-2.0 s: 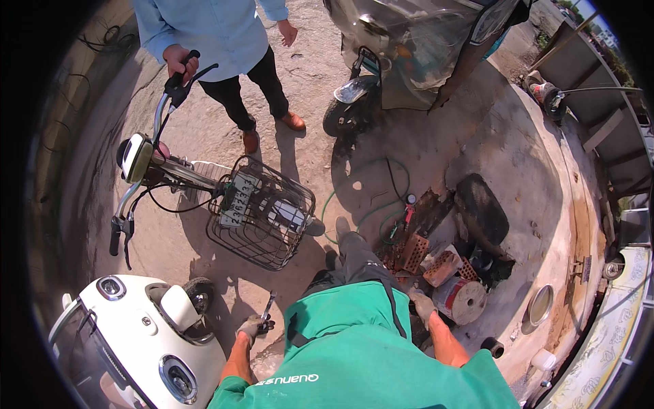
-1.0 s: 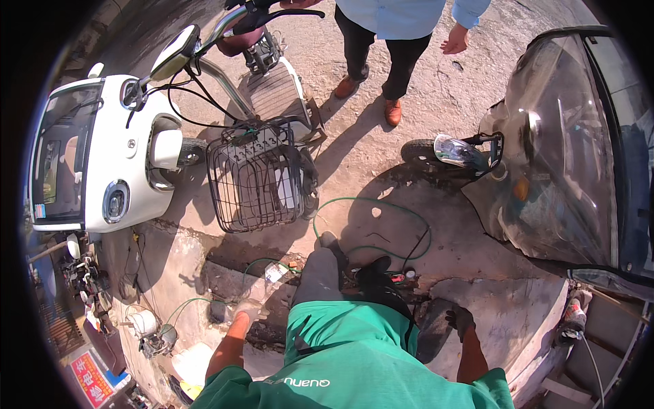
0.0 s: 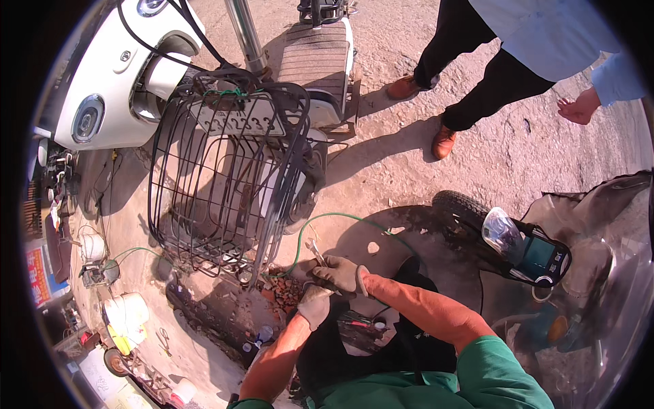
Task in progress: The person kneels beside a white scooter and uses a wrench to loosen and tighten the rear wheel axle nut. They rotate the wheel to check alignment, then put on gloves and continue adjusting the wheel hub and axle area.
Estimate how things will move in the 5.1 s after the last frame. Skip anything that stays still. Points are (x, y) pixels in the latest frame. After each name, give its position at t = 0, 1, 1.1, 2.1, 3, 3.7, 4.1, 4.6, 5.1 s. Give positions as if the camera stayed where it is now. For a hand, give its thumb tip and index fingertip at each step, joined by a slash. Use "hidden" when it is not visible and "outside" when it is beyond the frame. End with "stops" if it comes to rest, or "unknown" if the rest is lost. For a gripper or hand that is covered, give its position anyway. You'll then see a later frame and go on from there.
metal open-end wrench: (319, 258) (316, 201) (316, 200) (319, 196) (322, 210) (323, 199) (321, 199) (320, 199) hidden
left hand: (329, 288)/(334, 291) (327, 238)/(333, 237) (326, 237)/(331, 236) (327, 231)/(327, 230) (327, 228)/(326, 232) (322, 232)/(325, 228) (320, 231)/(322, 227) (324, 229)/(325, 228) (321, 222)/(329, 223)
right hand: (316, 268)/(310, 268) (322, 207)/(318, 203) (322, 206)/(319, 202) (326, 202)/(326, 199) (335, 216)/(320, 209) (333, 204)/(320, 201) (323, 202)/(314, 200) (326, 205)/(318, 201) (295, 222)/(294, 226)

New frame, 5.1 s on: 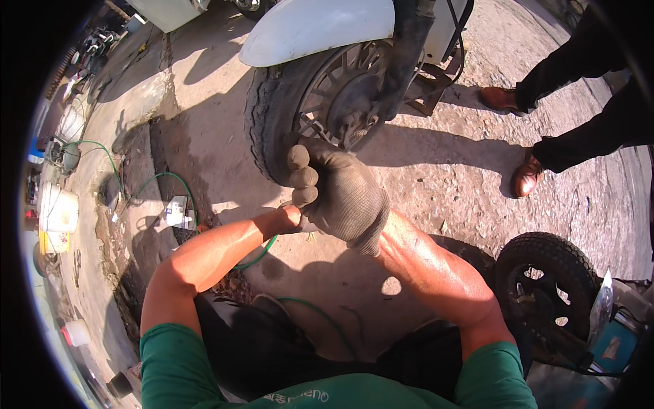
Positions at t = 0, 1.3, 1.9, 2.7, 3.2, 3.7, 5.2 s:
metal open-end wrench: hidden (349, 201) (346, 160) (347, 157) (369, 181) (371, 258) hidden
left hand: (337, 205)/(347, 215) (338, 218)/(332, 223) (330, 221)/(333, 221) (335, 218)/(334, 220) (333, 219)/(334, 218) (318, 217)/(312, 215) (366, 116)/(369, 110)
right hand: (302, 153)/(295, 160) (345, 193)/(338, 185) (345, 167)/(344, 158) (349, 164)/(350, 158) (355, 184)/(366, 191) (352, 242)/(355, 237) (333, 150)/(317, 157)

